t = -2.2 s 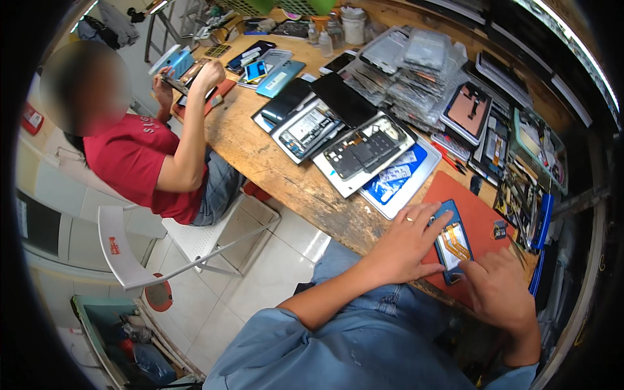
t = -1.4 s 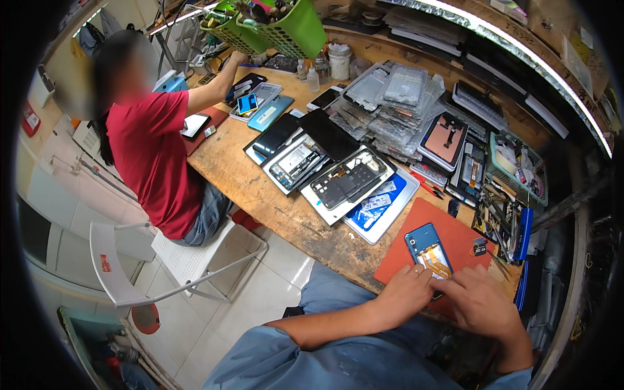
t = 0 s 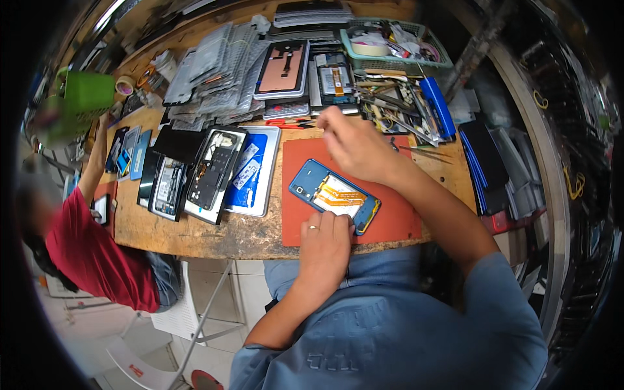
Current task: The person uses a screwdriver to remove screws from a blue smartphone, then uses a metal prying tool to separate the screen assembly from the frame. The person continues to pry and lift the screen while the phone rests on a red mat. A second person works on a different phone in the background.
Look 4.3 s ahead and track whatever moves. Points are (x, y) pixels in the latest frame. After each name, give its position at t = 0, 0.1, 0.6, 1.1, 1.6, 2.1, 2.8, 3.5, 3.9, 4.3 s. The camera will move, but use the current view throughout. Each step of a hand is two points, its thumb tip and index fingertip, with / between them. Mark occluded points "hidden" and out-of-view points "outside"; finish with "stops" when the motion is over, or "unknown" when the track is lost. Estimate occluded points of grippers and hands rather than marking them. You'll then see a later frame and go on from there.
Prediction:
blue smartphone with open back: (334, 197) (335, 197) (335, 198) (335, 198) (335, 198) (336, 199) (349, 206) stops
left hand: (349, 231)/(346, 225) (348, 234)/(344, 226) (332, 234)/(328, 227) (233, 193)/(230, 189) (258, 187)/(258, 177) (305, 192)/(296, 169) (311, 198)/(315, 178) (316, 201)/(317, 182) stops
right hand: (329, 134)/(327, 120) (325, 145)/(325, 127) (323, 159)/(329, 144) (319, 159)/(321, 144) (320, 161)/(323, 144) (320, 163)/(322, 146) (340, 174)/(338, 157) (343, 180)/(344, 161) (344, 175)/(343, 155) (346, 172)/(343, 153)

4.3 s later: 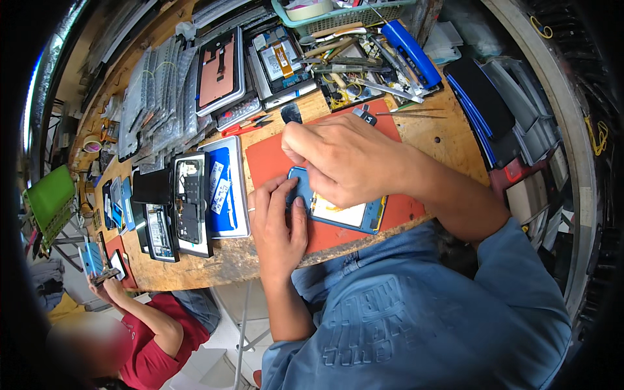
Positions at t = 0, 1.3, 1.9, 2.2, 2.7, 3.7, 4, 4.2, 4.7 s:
left hand: (298, 200)/(292, 182) (285, 196)/(282, 206) (284, 195)/(282, 205) (280, 198)/(274, 198) (296, 191)/(257, 163) (294, 173)/(282, 148) (291, 175)/(287, 155) (282, 178)/(283, 165) (300, 174)/(296, 164)
right hand: (317, 167)/(305, 149) (298, 155)/(300, 147) (296, 185)/(285, 171) (281, 193)/(272, 163) (259, 181)/(243, 159) (274, 172)/(268, 150) (278, 181)/(269, 164) (287, 180)/(274, 159) (311, 155)/(300, 139)

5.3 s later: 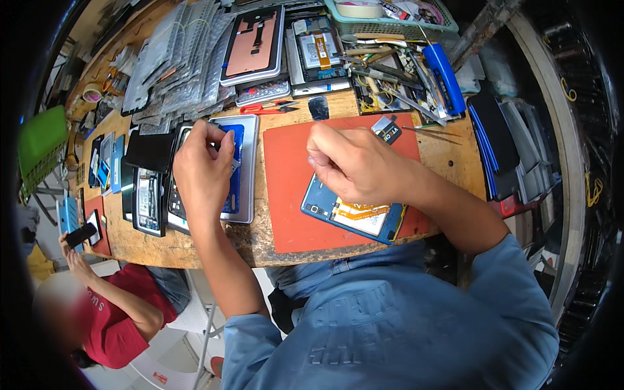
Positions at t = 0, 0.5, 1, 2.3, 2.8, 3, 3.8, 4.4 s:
left hand: (225, 134)/(215, 142) (239, 137)/(238, 135) (249, 125)/(248, 121) (311, 171)/(305, 163) (315, 167)/(312, 157) (314, 166)/(312, 157) (315, 167)/(311, 159) (324, 170)/(321, 160)
right hand: (320, 165)/(322, 156) (320, 174)/(320, 165) (319, 169)/(322, 162) (313, 179)/(313, 167) (323, 175)/(322, 167) (320, 172)/(315, 166) (316, 177)/(312, 173) (321, 175)/(324, 169)

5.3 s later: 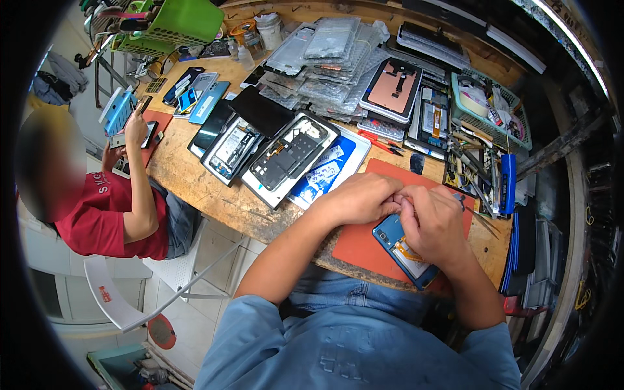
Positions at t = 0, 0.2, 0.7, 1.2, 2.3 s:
right hand: (404, 202)/(406, 196) (404, 200)/(407, 195) (403, 199)/(408, 196) (407, 207)/(410, 201) (427, 193)/(436, 194)

